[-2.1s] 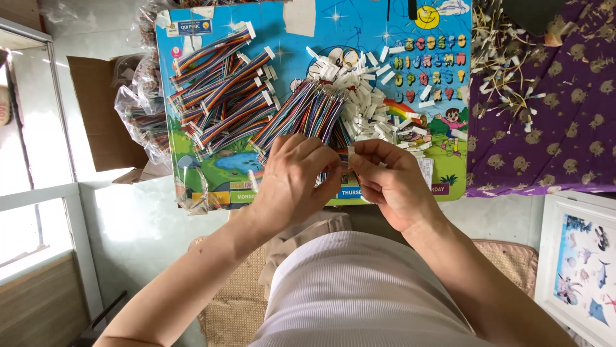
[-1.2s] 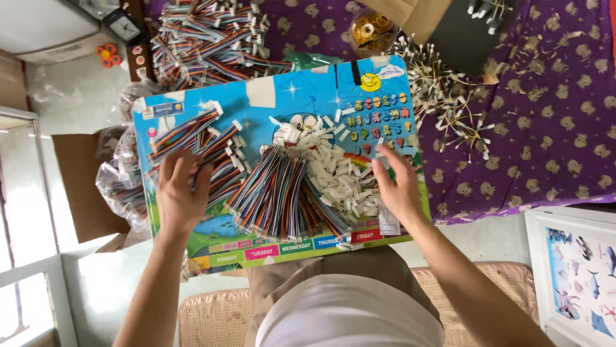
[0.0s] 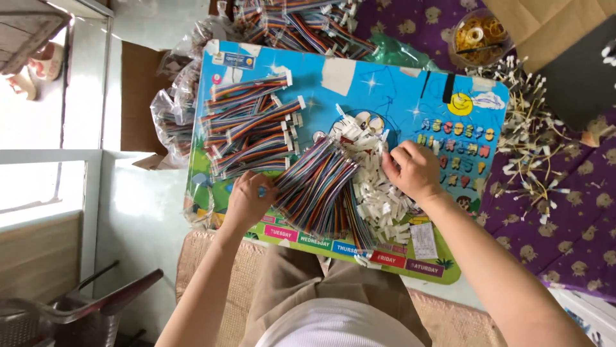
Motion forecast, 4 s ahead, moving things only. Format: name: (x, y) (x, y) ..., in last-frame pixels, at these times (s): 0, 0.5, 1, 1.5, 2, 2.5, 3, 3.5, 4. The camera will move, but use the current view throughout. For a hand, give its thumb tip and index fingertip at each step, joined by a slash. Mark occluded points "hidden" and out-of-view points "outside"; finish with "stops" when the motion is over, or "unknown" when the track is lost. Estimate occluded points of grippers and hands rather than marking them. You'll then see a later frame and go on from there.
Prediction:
multicolored ribbon cable: hidden (296, 179) (333, 168) (332, 153) (299, 177) (275, 256) (284, 251) (290, 239) (282, 239)
handful of white plastic connectors: (391, 154) (423, 174) (393, 210) (382, 218) (368, 230) (347, 246) (353, 245) (356, 238) (352, 236)
left hand: (278, 190)/(269, 188) (278, 192)/(280, 191) (324, 206)/(324, 206) (327, 191)/(320, 202) (295, 116)/(308, 122) (310, 247)/(270, 262) (320, 234)/(320, 241) (313, 243)/(317, 247) (314, 254)/(316, 257)
right hand: (384, 155)/(396, 163) (426, 145)/(422, 163) (388, 175)/(380, 181) (323, 215)/(322, 225) (308, 249)/(313, 263) (327, 209)/(316, 209) (340, 210)/(333, 207) (345, 212)/(339, 194) (340, 220)/(337, 200)

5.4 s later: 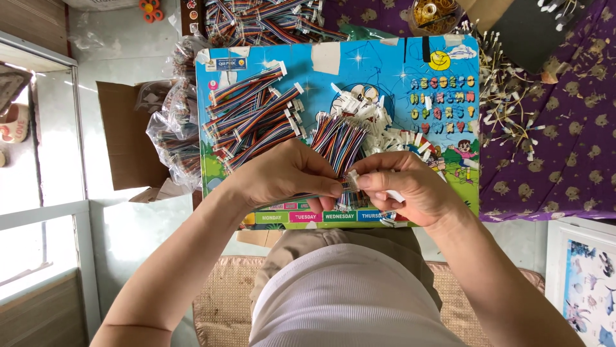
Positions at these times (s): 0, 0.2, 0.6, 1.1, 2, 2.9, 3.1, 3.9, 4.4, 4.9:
multicolored ribbon cable: (300, 197) (299, 197) (293, 197) (290, 199) (293, 188) (299, 185) (293, 188) (287, 185) stops
handful of white plastic connectors: (394, 195) (394, 195) (392, 195) (390, 198) (378, 180) (382, 191) (376, 181) (373, 179) (374, 191) (371, 188)
small white plastic connector: (353, 179) (353, 179) (349, 178) (348, 179) (345, 176) (345, 174) (341, 178) stops
left hand: (341, 194)/(343, 194) (340, 191)/(343, 192) (341, 191)/(340, 195) (338, 192)/(341, 198) (338, 179)/(337, 194) (329, 167)/(334, 184) (326, 170)/(331, 184) (328, 175)/(326, 193) (326, 173)/(329, 190) (326, 176)/(331, 195)
right hand: (363, 183)/(349, 173) (363, 182)/(349, 172) (358, 182)/(347, 174) (355, 183)/(345, 176) (348, 181)/(344, 175) (349, 176)/(344, 167) (342, 182)/(338, 174) (337, 174)/(334, 168) (345, 172)/(340, 164) (341, 178)/(337, 171)

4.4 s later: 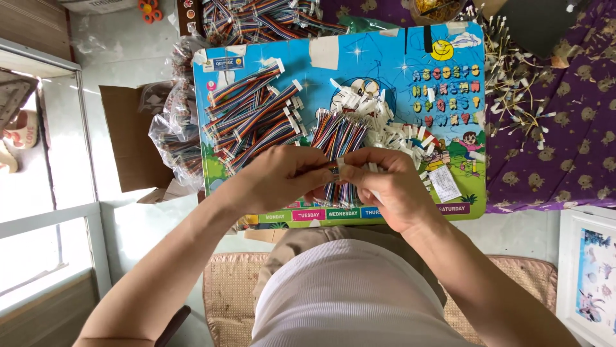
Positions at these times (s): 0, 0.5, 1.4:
multicolored ribbon cable: (286, 183) (284, 181) (281, 161)
small white plastic connector: (340, 169) (337, 173) (351, 159)
left hand: (325, 171)/(329, 189) (325, 174)/(331, 194) (330, 167)/(338, 170)
right hand: (345, 170)/(340, 161) (341, 176)/(337, 168) (359, 162)/(349, 159)

